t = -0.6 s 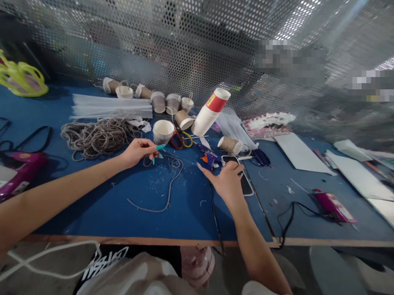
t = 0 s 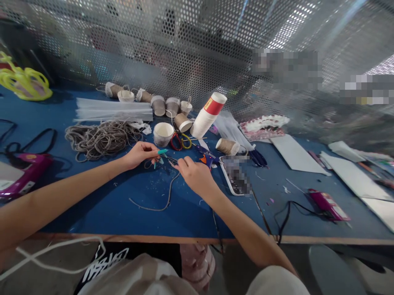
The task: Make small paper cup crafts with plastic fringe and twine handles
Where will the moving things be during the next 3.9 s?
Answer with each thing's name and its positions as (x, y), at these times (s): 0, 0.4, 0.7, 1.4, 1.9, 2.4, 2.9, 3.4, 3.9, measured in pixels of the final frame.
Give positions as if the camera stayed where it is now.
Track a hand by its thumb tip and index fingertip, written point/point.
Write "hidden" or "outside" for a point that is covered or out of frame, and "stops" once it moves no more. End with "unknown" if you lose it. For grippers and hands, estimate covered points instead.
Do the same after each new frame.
blue hot glue gun: (207, 158) (207, 158) (207, 158) (207, 158) (207, 158) (209, 157) (209, 153) (199, 138) (176, 136)
left hand: (162, 153)/(158, 155) (162, 149)/(159, 148) (161, 151)/(160, 148) (166, 161)/(168, 155) (166, 154)/(162, 152) (166, 155)/(161, 156) (167, 157)/(162, 159) stops
right hand: (173, 165)/(180, 164) (183, 160)/(176, 152) (185, 162)/(171, 153) (171, 161)/(174, 163) (167, 165)/(168, 173) (203, 152)/(216, 165) (205, 156)/(210, 163) (193, 146)/(208, 145) (177, 145)/(187, 143)

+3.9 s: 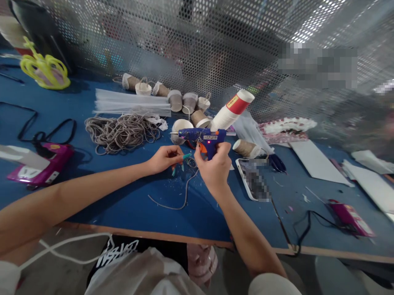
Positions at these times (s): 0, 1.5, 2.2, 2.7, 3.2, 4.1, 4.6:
blue hot glue gun: (204, 138) (203, 141) (202, 141) (202, 141) (228, 142) (230, 157) (230, 157)
right hand: (198, 146)/(208, 144) (200, 150)/(207, 150) (200, 150)/(206, 150) (200, 151)/(206, 149) (222, 147)/(229, 152) (192, 159)/(200, 165) (201, 156)/(203, 166)

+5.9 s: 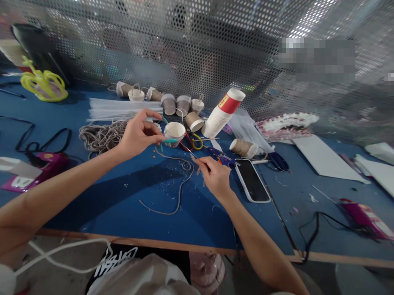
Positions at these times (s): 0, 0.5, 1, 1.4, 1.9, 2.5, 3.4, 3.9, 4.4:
left hand: (168, 137)/(159, 120) (170, 136)/(159, 122) (169, 139)/(166, 121) (162, 137)/(163, 126) (161, 136)/(147, 122) (161, 134)/(144, 123) (159, 132)/(147, 122) (161, 135)/(153, 123) unknown

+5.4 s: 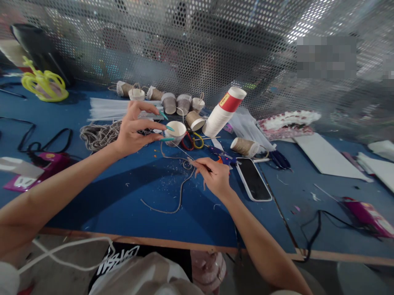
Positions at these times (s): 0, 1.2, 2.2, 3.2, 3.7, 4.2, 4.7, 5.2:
left hand: (164, 137)/(165, 128) (163, 139)/(162, 134) (164, 139)/(162, 131) (163, 143)/(157, 136) (162, 141)/(160, 134) (164, 137)/(162, 132) (166, 132)/(161, 134) (165, 134)/(163, 136)

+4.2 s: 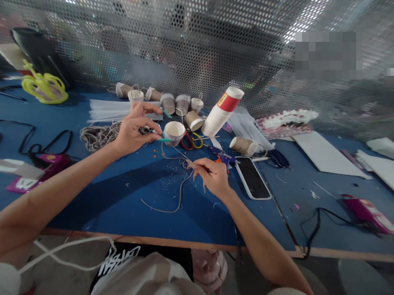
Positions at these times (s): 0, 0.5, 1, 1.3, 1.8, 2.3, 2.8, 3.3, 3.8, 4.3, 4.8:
left hand: (163, 137)/(161, 132) (165, 132)/(160, 134) (164, 135)/(163, 136) (164, 140)/(163, 126) (164, 139)/(161, 133) (164, 136)/(161, 136) (162, 135)/(158, 140) (164, 132)/(161, 135) (168, 135)/(164, 135) (170, 136)/(164, 136) (165, 128)/(159, 130)
right hand: (193, 164)/(190, 169) (193, 164)/(189, 166) (191, 164)/(187, 164) (192, 162)/(189, 165) (193, 162)/(191, 166) (194, 163)/(191, 167) (190, 164)/(187, 164) (195, 161)/(189, 161) (196, 158)/(189, 157) (197, 157)/(192, 155) (196, 160)/(191, 162)

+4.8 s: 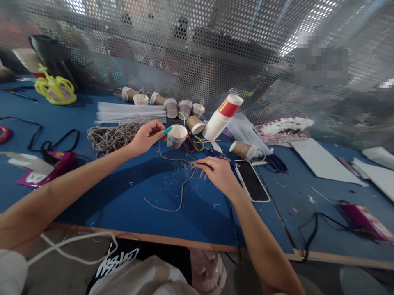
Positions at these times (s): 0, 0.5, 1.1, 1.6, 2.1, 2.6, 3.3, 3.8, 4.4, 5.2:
left hand: (169, 130)/(163, 132) (168, 130)/(164, 130) (166, 129)/(162, 129) (168, 132)/(164, 126) (166, 130)/(162, 122) (165, 129)/(160, 119) stops
right hand: (198, 162)/(192, 164) (198, 161)/(196, 163) (197, 160)/(195, 161) (200, 160)/(195, 163) (196, 162)/(197, 164) (197, 164)/(194, 167) (192, 165)/(193, 163) (196, 167)/(193, 169) (192, 165)/(194, 163) (195, 165)/(195, 152)

